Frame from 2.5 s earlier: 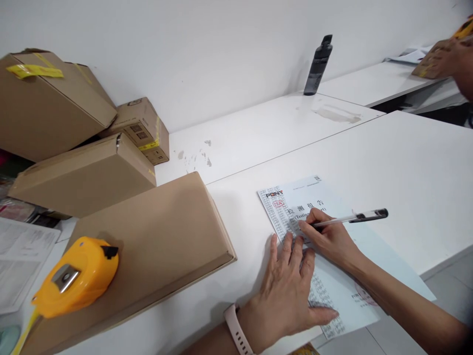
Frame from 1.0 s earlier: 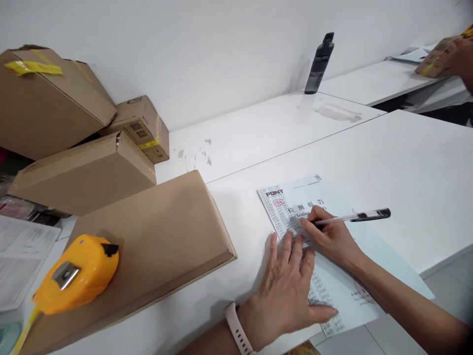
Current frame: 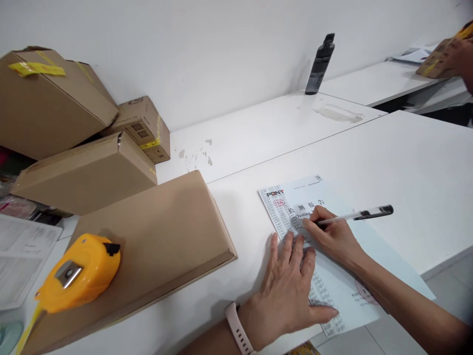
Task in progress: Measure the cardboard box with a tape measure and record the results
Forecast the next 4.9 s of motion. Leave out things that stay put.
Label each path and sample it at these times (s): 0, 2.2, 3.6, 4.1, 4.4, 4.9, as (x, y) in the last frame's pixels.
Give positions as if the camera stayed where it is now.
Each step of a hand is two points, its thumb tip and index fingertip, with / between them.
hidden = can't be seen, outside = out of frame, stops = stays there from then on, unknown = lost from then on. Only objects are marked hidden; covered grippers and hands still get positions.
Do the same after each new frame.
yellow tape measure: (79, 273) (159, 313) (35, 269) (37, 272) (16, 281) outside
black and clear pen: (352, 216) hidden (295, 231) (295, 231) (295, 231) hidden

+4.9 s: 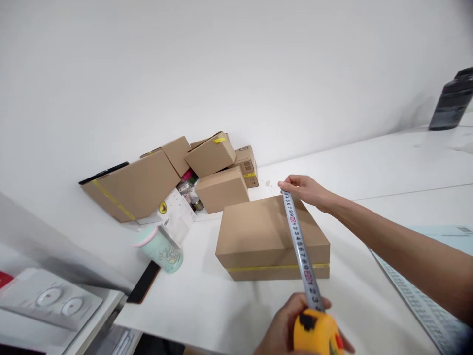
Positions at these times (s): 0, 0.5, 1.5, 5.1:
yellow tape measure: (318, 335) (323, 315) hidden hidden
left hand: outside/(322, 314) (308, 293)/(326, 287) unknown
right hand: (275, 184)/(289, 192) (274, 193)/(284, 199) (314, 196)/(302, 199) (382, 257)/(355, 238)

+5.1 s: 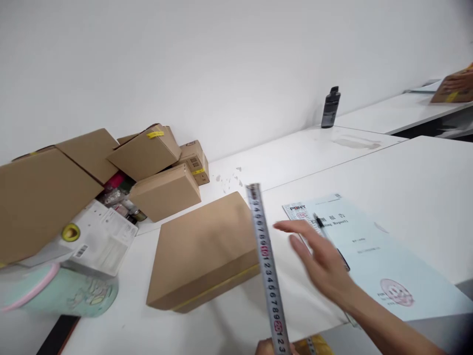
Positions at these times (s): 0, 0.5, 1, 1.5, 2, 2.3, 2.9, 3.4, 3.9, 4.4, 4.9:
yellow tape measure: hidden (340, 351) (315, 317) (300, 258) (291, 253) stops
black and clear pen: (330, 242) (330, 242) (330, 242) (349, 234) (363, 218) (359, 220) (358, 218) (353, 216) stops
right hand: (293, 235)/(275, 224) (431, 253)/(400, 257) (325, 268)/(330, 290) (334, 220)/(322, 219) (346, 204)/(328, 215) (320, 212)/(325, 223) (320, 217)/(323, 225) (319, 221)/(329, 233) stops

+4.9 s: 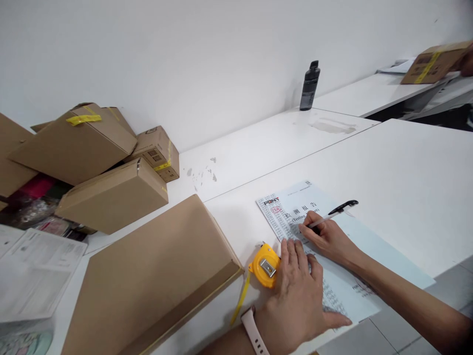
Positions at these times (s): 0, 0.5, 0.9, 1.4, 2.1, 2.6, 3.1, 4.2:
black and clear pen: (330, 215) (331, 215) (330, 215) (331, 215) (333, 213) (332, 213) (333, 213) (315, 235)
left hand: (357, 321)/(309, 255) (357, 322)/(309, 255) (358, 324)/(310, 255) (357, 323)/(309, 255) (358, 323)/(310, 255) (358, 325)/(309, 254) (358, 324)/(309, 255) (331, 301)/(301, 247)
right hand: (297, 224)/(308, 235) (297, 223)/(312, 236) (296, 223)/(310, 235) (298, 223)/(312, 235) (299, 222)/(311, 232) (301, 223)/(311, 231) (301, 222)/(311, 230) (314, 224)/(293, 215)

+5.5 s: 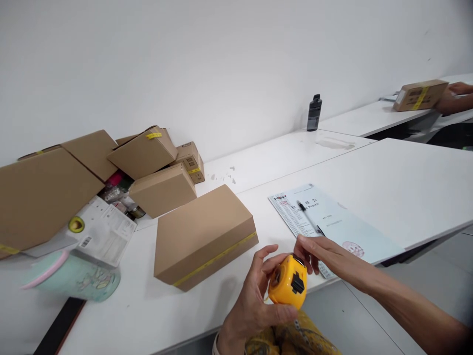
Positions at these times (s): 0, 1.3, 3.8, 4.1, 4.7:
yellow tape measure: (288, 282) (118, 266) (131, 250) (127, 251) (264, 269)
left hand: (300, 321)/(276, 249) (113, 251)/(125, 255) (132, 238)/(142, 236) (122, 239)/(137, 236) (252, 270)/(257, 253)
right hand: (295, 235)/(304, 266) (227, 191)/(238, 201) (221, 201)/(231, 211) (221, 199)/(238, 208) (208, 184)/(224, 188)

